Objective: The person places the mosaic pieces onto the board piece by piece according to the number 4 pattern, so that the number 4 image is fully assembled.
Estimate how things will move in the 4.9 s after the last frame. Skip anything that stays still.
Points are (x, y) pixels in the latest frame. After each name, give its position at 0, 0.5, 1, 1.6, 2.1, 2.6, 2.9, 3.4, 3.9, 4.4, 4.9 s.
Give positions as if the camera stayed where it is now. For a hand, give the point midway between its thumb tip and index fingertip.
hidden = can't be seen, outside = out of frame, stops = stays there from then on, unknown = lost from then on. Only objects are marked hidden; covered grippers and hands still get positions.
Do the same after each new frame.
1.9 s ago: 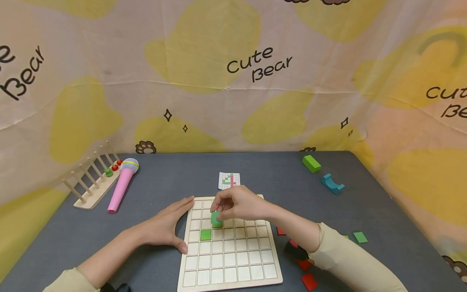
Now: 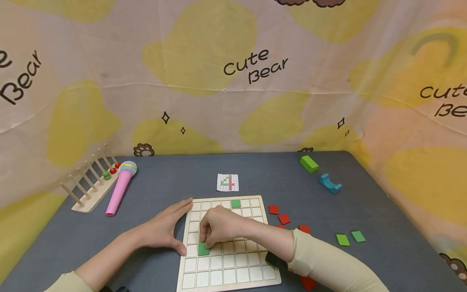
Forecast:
lime green square tile: (342, 240) (342, 240) (342, 240) (342, 240) (342, 240) (342, 240) (342, 240) (342, 240) (341, 238) (333, 228) (328, 223)
right hand: (202, 247) (202, 247) (203, 246) (237, 211) (277, 196) (306, 207) (325, 221) (340, 237) (338, 239) (335, 229) (328, 223)

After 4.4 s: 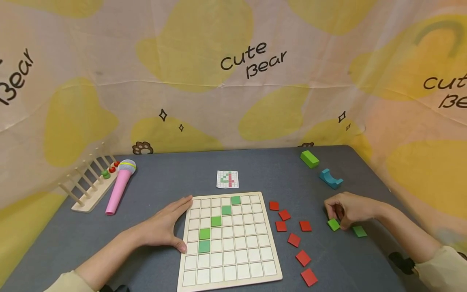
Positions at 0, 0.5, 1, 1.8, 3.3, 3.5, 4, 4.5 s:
lime green square tile: (333, 225) (329, 219) (301, 209) (256, 216) (201, 228) (205, 235) (216, 245) (216, 245)
right hand: (336, 225) (329, 219) (299, 210) (251, 215) (198, 225) (203, 233) (213, 242) (212, 244)

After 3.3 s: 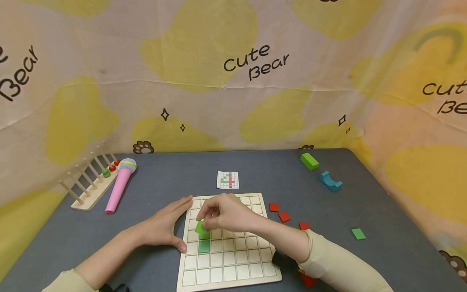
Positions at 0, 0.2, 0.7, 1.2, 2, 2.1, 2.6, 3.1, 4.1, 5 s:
lime green square tile: (201, 228) (206, 235) (216, 245) stops
right hand: (199, 225) (204, 233) (213, 242) (212, 244) (216, 233) (220, 227) (260, 206) (303, 204) (353, 227) (355, 235)

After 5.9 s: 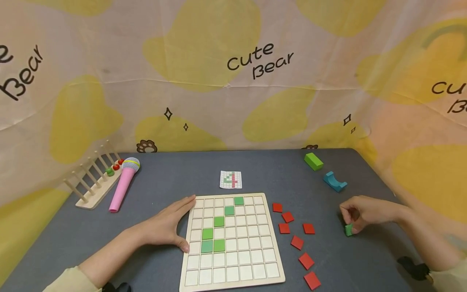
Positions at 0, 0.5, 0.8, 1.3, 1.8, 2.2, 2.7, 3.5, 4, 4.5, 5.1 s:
mint green square tile: (350, 230) (314, 215) (291, 213) (264, 218) (244, 226) (235, 234) (231, 241) stops
right hand: (350, 229) (311, 217) (287, 213) (260, 216) (242, 224) (234, 233) (230, 238) (231, 242) (230, 238) (249, 199) (267, 195)

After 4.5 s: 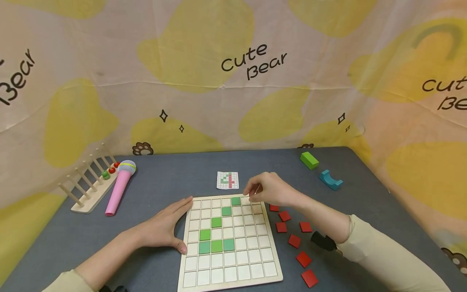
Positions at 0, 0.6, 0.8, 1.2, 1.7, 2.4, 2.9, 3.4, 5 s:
red square tile: (274, 208) (274, 208) (274, 208) (274, 208) (274, 207) (274, 205) (272, 203) (260, 198) (237, 209)
right hand: (245, 199) (263, 195) (265, 199) (268, 205) (270, 207) (271, 206) (267, 201) (255, 198) (235, 207)

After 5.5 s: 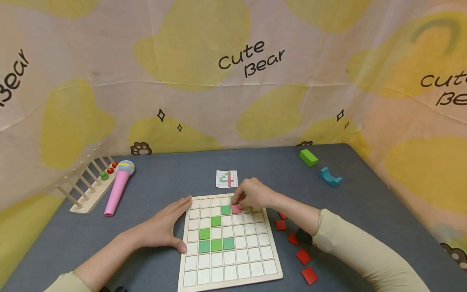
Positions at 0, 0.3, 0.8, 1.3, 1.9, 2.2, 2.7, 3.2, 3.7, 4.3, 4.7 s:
red square tile: (283, 215) (283, 215) (283, 215) (283, 215) (283, 215) (283, 215) (283, 214) (282, 212) (268, 204) (249, 208) (241, 212)
right hand: (233, 207) (237, 203) (257, 202) (270, 207) (280, 212) (281, 214) (282, 215) (279, 212) (264, 204) (245, 206) (238, 209)

